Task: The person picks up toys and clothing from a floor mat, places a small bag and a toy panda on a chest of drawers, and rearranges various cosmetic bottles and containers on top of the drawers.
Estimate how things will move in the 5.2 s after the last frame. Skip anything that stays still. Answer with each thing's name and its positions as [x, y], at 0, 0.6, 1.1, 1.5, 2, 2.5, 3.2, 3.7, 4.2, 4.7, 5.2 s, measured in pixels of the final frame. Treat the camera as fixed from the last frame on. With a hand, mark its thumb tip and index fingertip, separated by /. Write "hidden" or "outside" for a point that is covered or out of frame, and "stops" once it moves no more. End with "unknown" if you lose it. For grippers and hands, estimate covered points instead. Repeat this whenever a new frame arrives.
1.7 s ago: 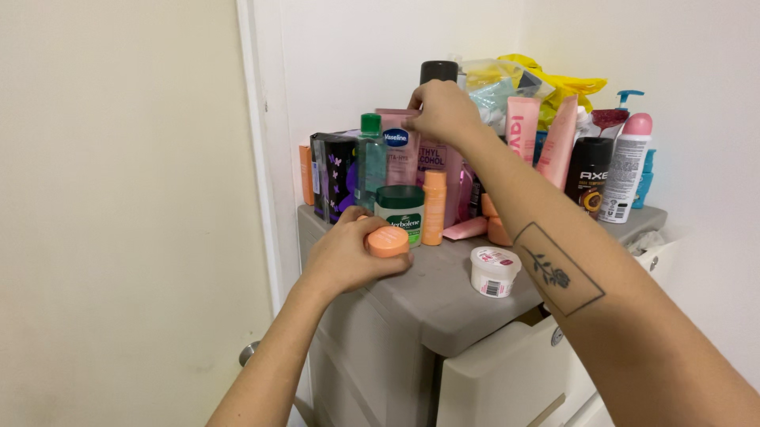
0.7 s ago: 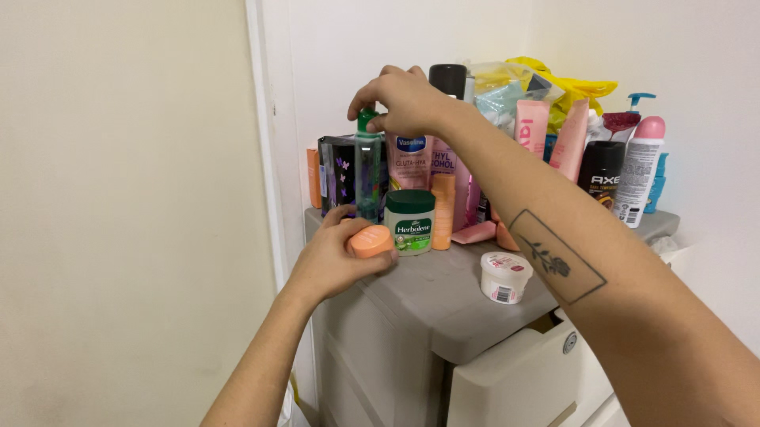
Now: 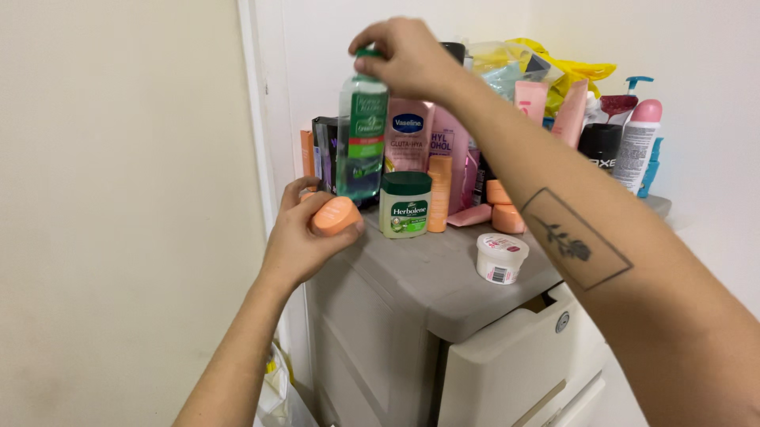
orange jar with printed lid: [335, 216] [349, 217] [348, 223] [357, 224] [358, 224] [367, 220] [400, 210] [410, 206] [419, 206] [415, 207] [404, 209]
small orange jar: [308, 197] hidden hidden hidden [332, 204] [339, 196] [368, 189] [374, 187] [382, 186] [379, 187] [370, 189]
pink Vaseline tube: [407, 135] [407, 135] [407, 135] [407, 135] [385, 132] [390, 139] stops
green alcohol bottle: [362, 133] [359, 159] [353, 157] stops
Herbolene jar with green lid: [405, 204] [405, 204] [393, 207] [393, 205] [302, 230] stops
stacked pair of orange jars: [503, 206] [503, 206] [503, 206] [503, 206] [503, 206] [503, 206] [482, 198] [521, 212] stops
small clear cap: hidden hidden hidden hidden hidden hidden [491, 232] [491, 232] [491, 232] [499, 230] [506, 218]
left hand: [360, 229]/[341, 203] [371, 231]/[350, 206] [369, 241]/[353, 212] [378, 243]/[362, 212] [380, 245]/[363, 211] [391, 244]/[372, 205] [427, 230]/[398, 192] [435, 225]/[401, 189] [445, 227]/[411, 191] [441, 228]/[407, 191] [428, 230]/[396, 194]
right hand: [358, 66]/[355, 50] [344, 122]/[346, 96] [402, 203]/[372, 174] [397, 205]/[367, 172] [413, 119]/[393, 94] [426, 179]/[409, 148] [458, 196]/[474, 178] [515, 190]/[519, 179] [525, 233]/[508, 207] [502, 235]/[509, 219] [511, 214]/[513, 203]

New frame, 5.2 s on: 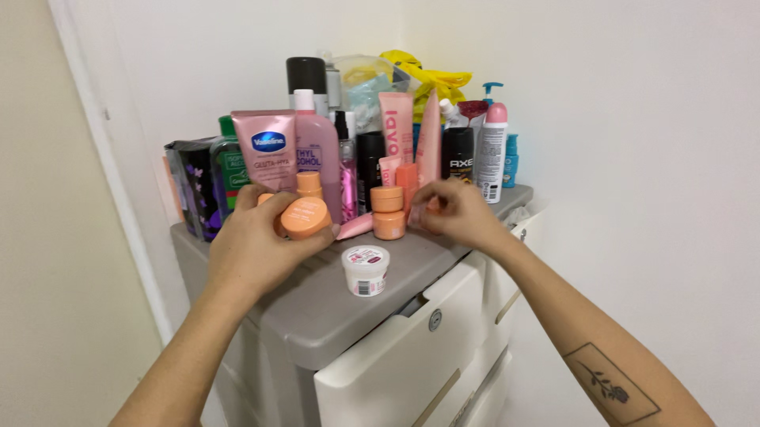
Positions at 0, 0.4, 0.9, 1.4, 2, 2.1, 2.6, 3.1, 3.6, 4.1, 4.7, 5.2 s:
orange jar with printed lid: [305, 218] [306, 216] [395, 169] [441, 174] [425, 169] [415, 173] [393, 175] [390, 172] [386, 175] [385, 179] [382, 181] [375, 179]
small orange jar: [266, 200] [267, 196] [339, 169] [410, 142] [393, 141] [382, 145] [362, 147] hidden hidden hidden hidden hidden
small clear cap: [416, 218] [476, 199] [508, 130] [496, 113] [494, 127] [495, 130] [512, 127] [537, 122] stops
white Dove spray can with pink cap: [492, 153] [492, 153] [492, 153] [492, 153] [492, 153] [492, 153] [496, 134] [497, 133] [492, 136] [497, 119] [477, 94] [477, 94]
left hand: [330, 238]/[297, 203] [336, 238]/[297, 200] [420, 200]/[388, 165] [465, 199]/[435, 165] [451, 193]/[414, 163] [442, 195]/[405, 165] [418, 196]/[380, 165] [415, 193]/[379, 163] [412, 195]/[373, 170] [417, 196]/[372, 168] [412, 200]/[371, 173] [403, 199]/[365, 174]
right hand: [419, 215]/[421, 203] [476, 199]/[480, 190] [501, 133]/[504, 128] [483, 119]/[483, 113] [476, 136]/[477, 128] [479, 137]/[481, 129] [462, 147]/[467, 124] [452, 163]/[474, 152] [452, 174]/[468, 163] [449, 151]/[461, 152] [446, 177]/[447, 171] [442, 205]/[447, 188]

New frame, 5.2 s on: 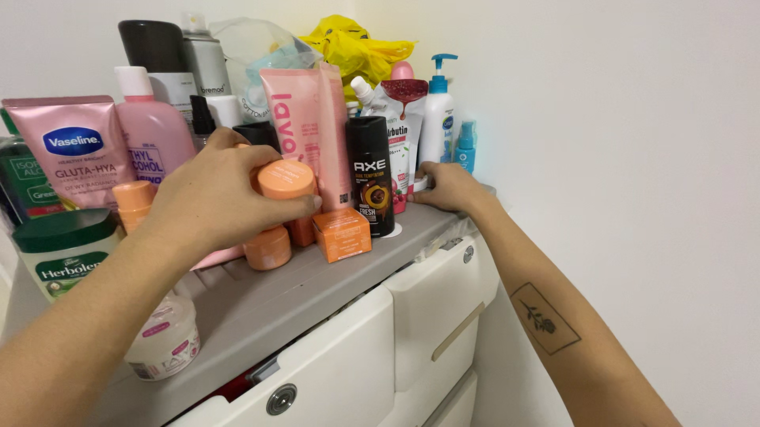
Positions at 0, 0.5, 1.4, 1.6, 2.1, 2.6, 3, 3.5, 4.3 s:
orange jar with printed lid: [286, 180] [287, 183] [276, 182] [276, 182] [274, 179] [275, 183] [271, 177] [268, 174] [251, 184]
white Dove spray can with pink cap: [403, 72] [403, 72] [403, 72] [403, 72] [403, 72] [404, 89] [469, 102] [398, 139] [327, 166]
left hand: [315, 209]/[281, 170] [315, 212]/[280, 170] [300, 209]/[273, 170] [300, 211]/[269, 168] [298, 205]/[272, 165] [297, 209]/[271, 172] [302, 209]/[264, 167] [302, 204]/[264, 164] [278, 215]/[248, 171]
right hand: [411, 200]/[422, 179] [410, 203]/[421, 180] [415, 203]/[414, 175] [419, 202]/[418, 175] [418, 205]/[424, 182] [409, 169]/[412, 141] [464, 139]/[476, 123] [396, 182]/[401, 165] [440, 168]/[453, 151]

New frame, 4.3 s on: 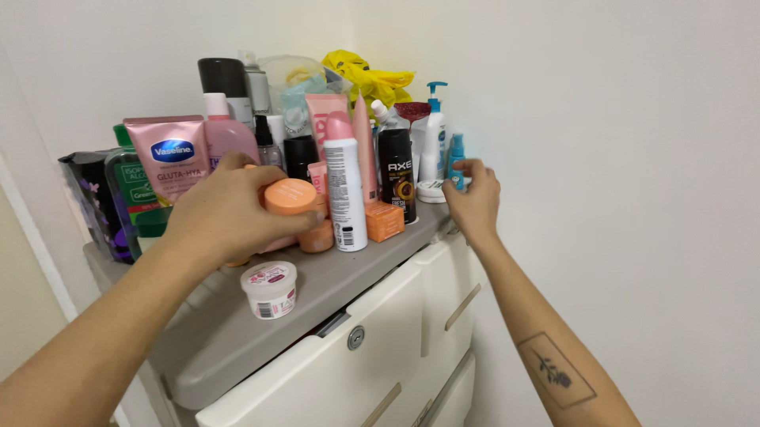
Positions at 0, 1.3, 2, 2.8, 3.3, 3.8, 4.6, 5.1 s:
flat white jar: [432, 191] [432, 191] [432, 191] hidden hidden [434, 168] [470, 197] [451, 201]
Alpha Arbutin spout pouch: [411, 136] [454, 152] [463, 145] [467, 143] [467, 143] [467, 143] [449, 148] [437, 132]
left hand: [315, 222]/[285, 187] [303, 217]/[268, 182] [306, 219]/[270, 186] [320, 216]/[276, 182] [331, 218]/[287, 185] [325, 221]/[288, 187] [321, 227]/[287, 191] [318, 223]/[284, 193]
right hand: [445, 182]/[457, 167] [460, 161]/[460, 164] [444, 178]/[438, 167] [429, 196]/[424, 179] [419, 199]/[425, 192] [428, 165]/[428, 152] [449, 176]/[471, 166] [420, 189]/[429, 152]

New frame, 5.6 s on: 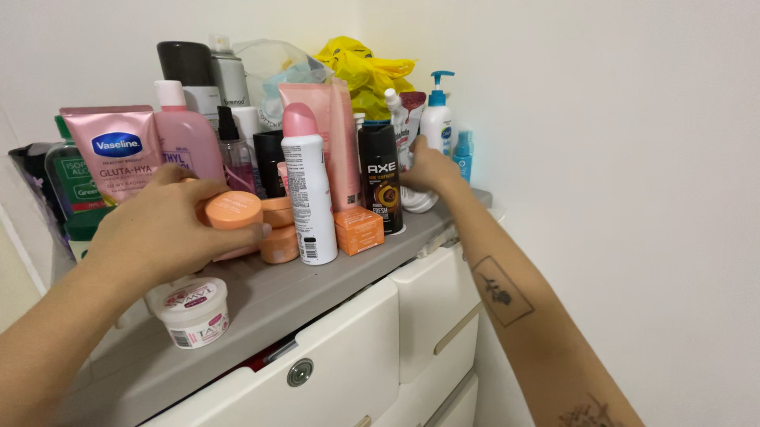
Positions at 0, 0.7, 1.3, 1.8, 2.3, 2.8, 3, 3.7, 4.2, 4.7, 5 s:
orange jar with printed lid: [233, 211] [226, 203] [228, 201] [226, 209] [227, 208] [226, 207] [227, 202] [231, 201] [226, 198] [221, 198] [216, 194]
flat white jar: [418, 198] [427, 192] [427, 184] hidden hidden hidden [419, 198] stops
Alpha Arbutin spout pouch: [405, 133] [387, 114] stops
black Axe spray can: [380, 178] [380, 178] [380, 178] [384, 166] [399, 169] [385, 161] stops
tall pink tube: [344, 144] [344, 144] [344, 144] [344, 144] [344, 144] [344, 144] [344, 144] [335, 145] [352, 133] [291, 125] [291, 125]
left hand: [255, 237]/[223, 198] [249, 231]/[218, 193] [252, 230]/[224, 192] [250, 236]/[215, 195] [251, 235]/[217, 197] [248, 238]/[217, 197] [252, 232]/[221, 192] [259, 227]/[225, 191] [249, 227]/[218, 186] [244, 227]/[215, 185] [242, 223]/[207, 172]
right hand: [399, 174]/[417, 150] [418, 192]/[437, 168] [442, 161]/[456, 170] [379, 184]/[393, 155] [391, 188]/[414, 156] [398, 189]/[400, 159] [389, 235]/[377, 221] [340, 185]/[360, 140] [351, 180]/[378, 142] [307, 168]/[298, 137] [293, 219]/[279, 175]

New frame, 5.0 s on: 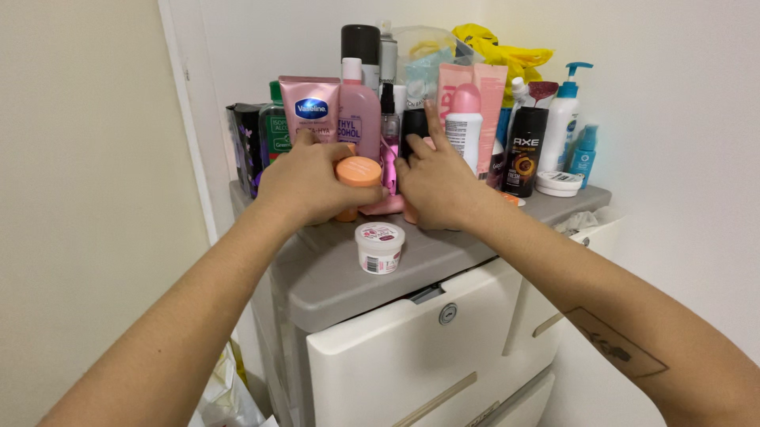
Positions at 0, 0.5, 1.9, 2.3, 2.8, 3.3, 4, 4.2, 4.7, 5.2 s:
orange jar with printed lid: [359, 172] [352, 168] [347, 180] [344, 175] [372, 163] [426, 129] [422, 159] stops
small orange jar: hidden hidden hidden hidden hidden hidden [411, 109] [427, 131] stops
stacked pair of orange jars: [411, 208] [421, 196] [461, 201] [449, 206] [427, 197] [412, 191] stops
small orange box: [511, 202] [511, 202] [511, 202] [511, 202] [511, 202] [511, 202] [511, 202] [511, 202] [497, 223] [491, 216]
left hand: [382, 200]/[349, 152] [372, 199]/[347, 156] [365, 206]/[342, 173] [362, 200]/[339, 175] [388, 194]/[362, 151] [437, 170]/[415, 108] [411, 134]/[399, 88] [429, 145]/[414, 114] [418, 162]/[424, 119] [416, 165]/[426, 109]
right hand: [414, 204]/[406, 161] [433, 195]/[427, 163] [432, 154]/[430, 120] [467, 196]/[459, 176] [440, 175]/[441, 156] [418, 145]/[422, 106] [441, 121]/[435, 112] [477, 95]/[474, 83] [466, 207]/[503, 134] [460, 205]/[481, 187]

